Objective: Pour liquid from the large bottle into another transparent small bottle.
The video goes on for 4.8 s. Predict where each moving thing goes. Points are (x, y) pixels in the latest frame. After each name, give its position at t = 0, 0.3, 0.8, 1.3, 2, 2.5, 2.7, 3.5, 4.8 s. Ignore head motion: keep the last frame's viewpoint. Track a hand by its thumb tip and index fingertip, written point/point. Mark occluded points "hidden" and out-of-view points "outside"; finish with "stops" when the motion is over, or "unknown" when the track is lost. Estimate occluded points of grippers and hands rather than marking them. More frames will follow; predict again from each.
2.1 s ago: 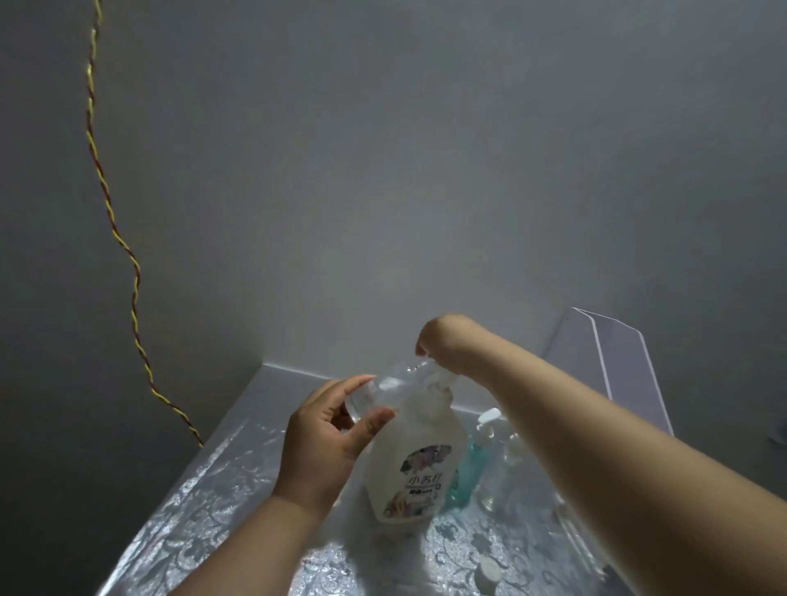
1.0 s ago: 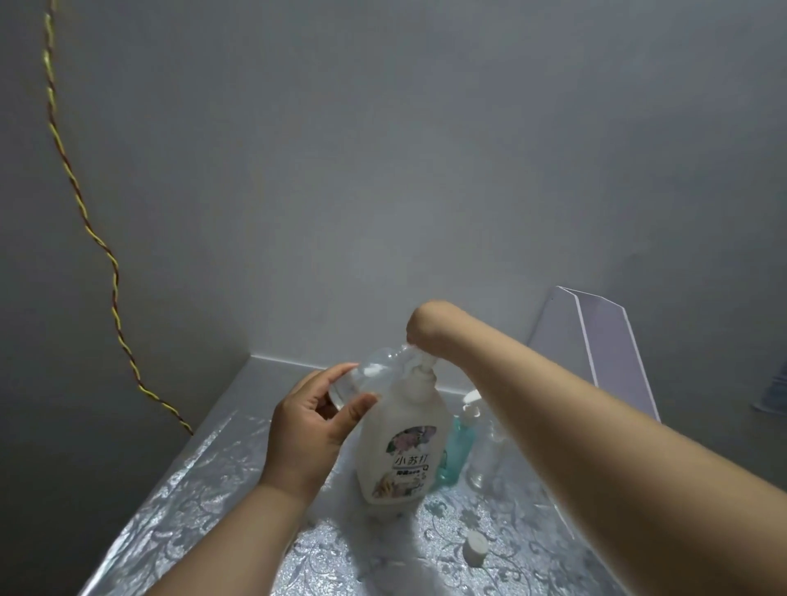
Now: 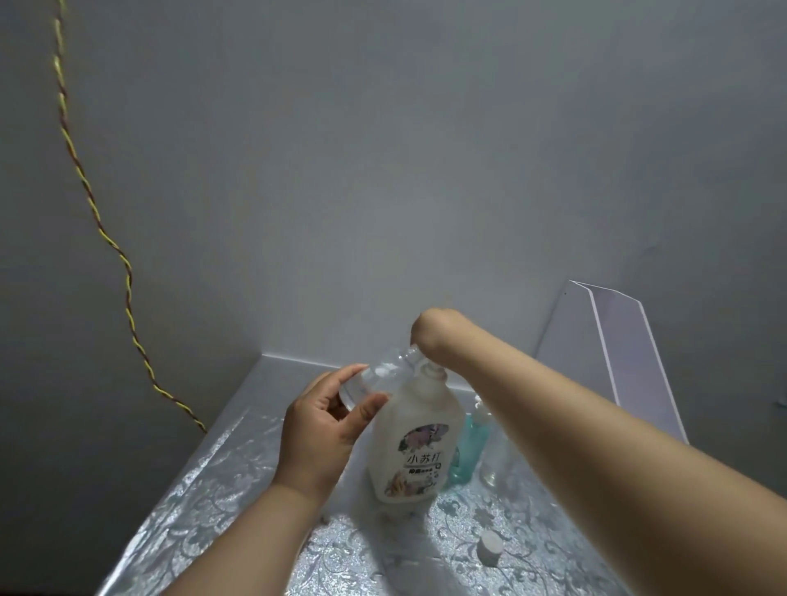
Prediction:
right hand: (424, 352)/(424, 349) (428, 342)/(430, 345) (422, 330)/(423, 333) (419, 327)/(422, 335) (418, 329)/(417, 337) (422, 331)/(420, 330) (429, 348)/(426, 346) (420, 340)/(424, 338) (417, 344)/(419, 336)

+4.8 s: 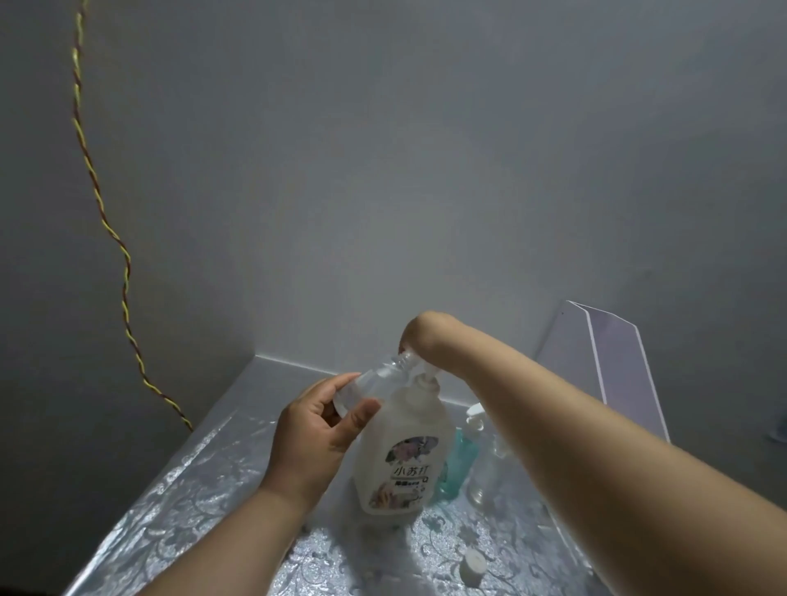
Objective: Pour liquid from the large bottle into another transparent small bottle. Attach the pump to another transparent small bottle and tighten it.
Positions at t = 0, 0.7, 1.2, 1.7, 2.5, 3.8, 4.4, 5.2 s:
small clear bottle (white cap): (373, 385) (372, 387) (372, 385) (371, 384) (369, 386) (363, 380) (361, 370) (437, 424)
left hand: (378, 405)/(367, 377) (377, 407)/(364, 379) (380, 403)/(369, 379) (378, 406)/(366, 376) (377, 407)/(370, 376) (360, 391)/(362, 370) (351, 396)/(366, 378) (418, 426)/(445, 424)
right hand: (412, 355)/(413, 347) (416, 353)/(411, 350) (413, 353)/(417, 348) (414, 352)/(414, 347) (412, 349)/(413, 349) (424, 282)/(414, 324) (454, 297)/(451, 325) (465, 584)/(455, 544)

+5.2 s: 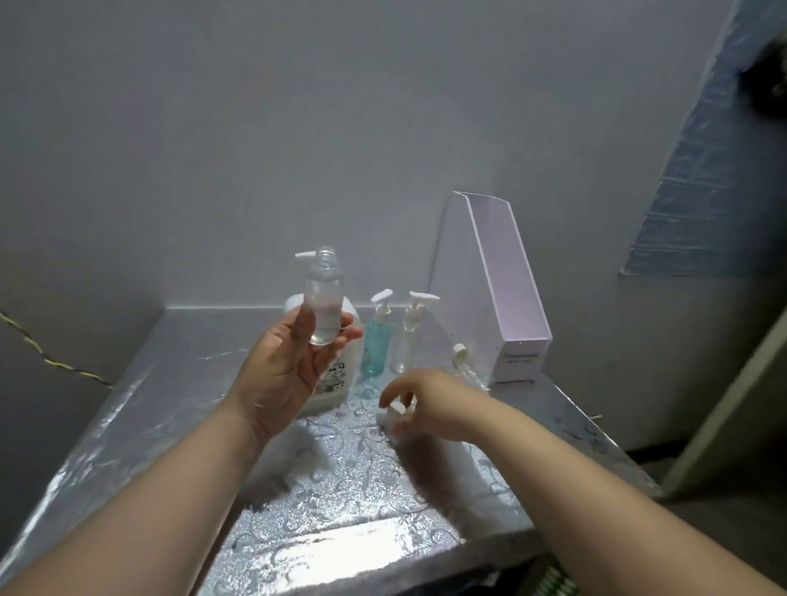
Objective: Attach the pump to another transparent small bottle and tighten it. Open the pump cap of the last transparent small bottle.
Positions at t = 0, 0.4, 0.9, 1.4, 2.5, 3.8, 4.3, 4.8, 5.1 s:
small clear bottle (white cap): (323, 299) (368, 339) (372, 346) (375, 357) (388, 371) (431, 346) stops
white bottle cap: (396, 415) (422, 319) (380, 314) (397, 332) (410, 356) (440, 314) stops
small clear bottle (yellow-topped cap): (473, 377) hidden hidden hidden hidden hidden (470, 348) (362, 341) (360, 351)
white cap with yellow top: (460, 353) hidden hidden hidden hidden hidden (458, 323) (362, 311) (384, 322)
left hand: (309, 306)/(342, 306) (359, 351)/(382, 358) (368, 361)/(384, 357) (379, 375)/(382, 368) (384, 404)/(371, 387) (389, 375)/(387, 359) (384, 389)/(389, 364) (378, 354)/(383, 335) (383, 367)/(379, 343)
right hand: (388, 421)/(379, 400) (420, 325)/(414, 310) (381, 319)/(366, 303) (385, 348)/(397, 336) (397, 338)/(417, 366) (467, 334)/(468, 333) (471, 338)/(478, 351) (363, 372)/(363, 354) (378, 323)/(386, 326)

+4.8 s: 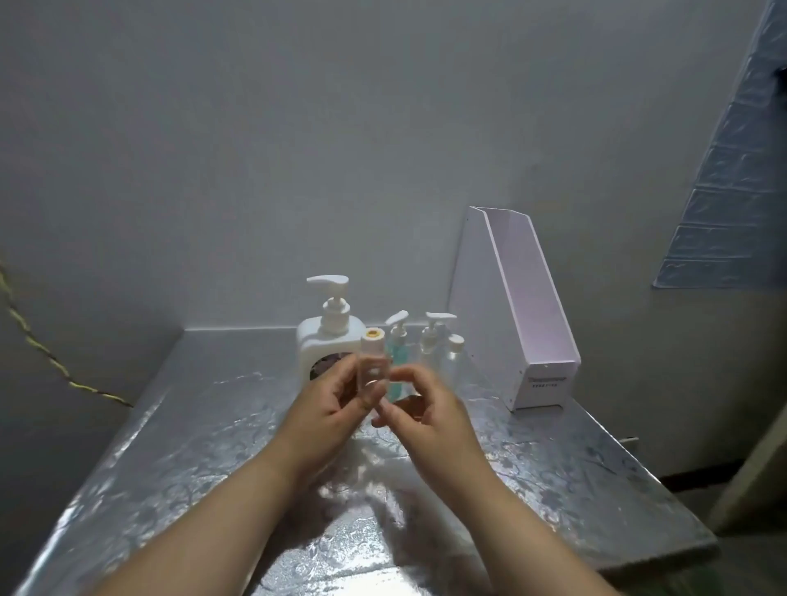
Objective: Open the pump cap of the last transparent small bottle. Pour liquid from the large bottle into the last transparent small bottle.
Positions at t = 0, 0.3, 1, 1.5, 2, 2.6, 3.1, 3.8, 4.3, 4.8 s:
small clear bottle (yellow-topped cap): (373, 372) (371, 384) (374, 401) (378, 403) (379, 404) (363, 408) (366, 410) (263, 310) (287, 311) (281, 312)
white cap with yellow top: (374, 338) (396, 351) (410, 378) (417, 385) (416, 384) (405, 378) (434, 378) (405, 433) stops
left hand: (391, 384)/(396, 362) (396, 399)/(392, 371) (396, 416)/(402, 398) (395, 417)/(401, 403) (398, 420)/(402, 403) (366, 388)/(374, 429) (372, 395)/(377, 425) (272, 320)/(267, 299) (296, 332)/(275, 291) (285, 334)/(261, 307)
right hand: (376, 402)/(375, 384) (390, 351)/(399, 354) (405, 380)/(403, 375) (420, 405)/(405, 375) (415, 391)/(408, 374) (413, 386)/(401, 364) (432, 385)/(423, 372) (379, 280)/(365, 272) (330, 262)/(320, 267) (318, 295)/(318, 292)

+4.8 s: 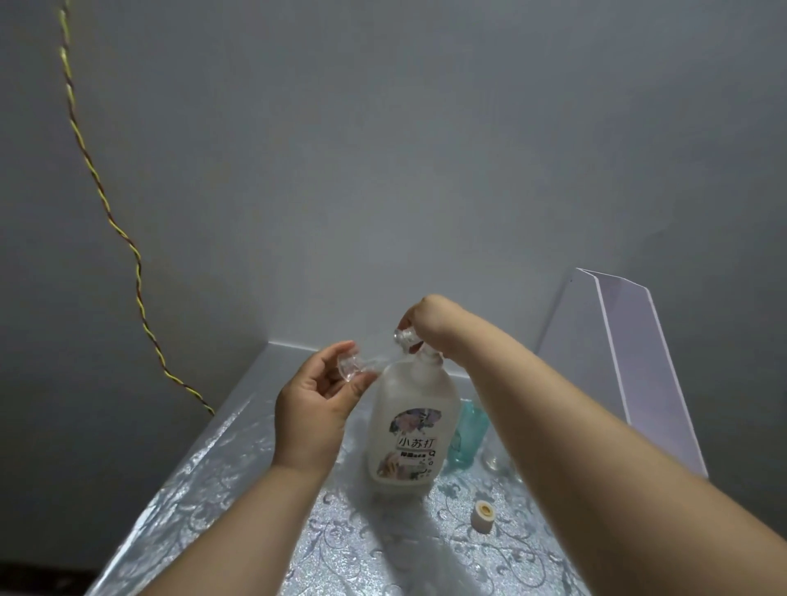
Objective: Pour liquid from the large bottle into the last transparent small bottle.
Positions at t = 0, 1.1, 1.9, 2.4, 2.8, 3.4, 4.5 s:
left hand: (376, 377)/(355, 344) (371, 376)/(348, 337) (371, 373)/(354, 337) (368, 372)/(355, 340) (367, 373)/(350, 336) (366, 372)/(353, 338) (361, 365)/(352, 338)
right hand: (409, 338)/(406, 334) (409, 334)/(409, 333) (409, 324)/(409, 324) (401, 313)/(408, 323) (406, 327)/(404, 328) (412, 337)/(408, 328) (413, 327)/(407, 337)

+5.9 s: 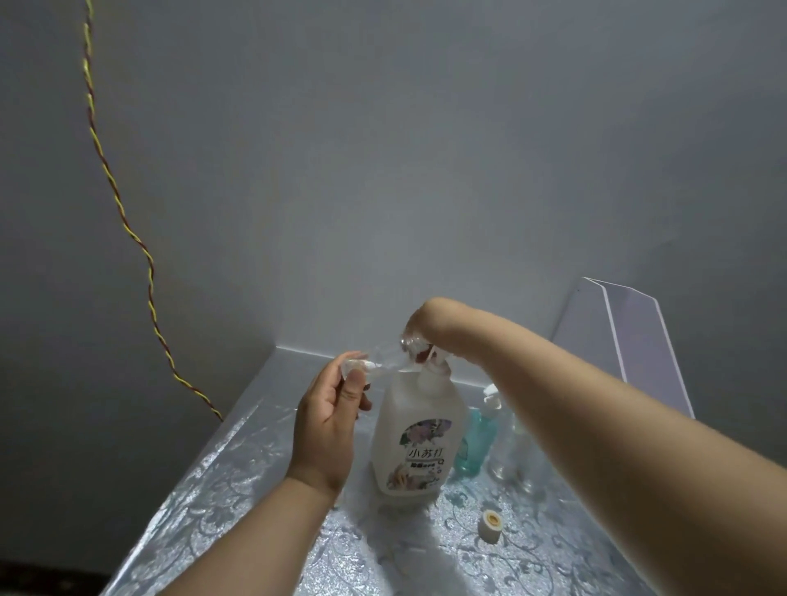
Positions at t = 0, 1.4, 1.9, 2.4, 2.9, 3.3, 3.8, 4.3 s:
right hand: (417, 347)/(417, 348) (420, 358)/(430, 366) (419, 332)/(415, 333) (420, 342)/(415, 341) (421, 344)/(420, 343) (420, 336)/(420, 340) (422, 354)/(436, 354) (423, 364)/(426, 357)

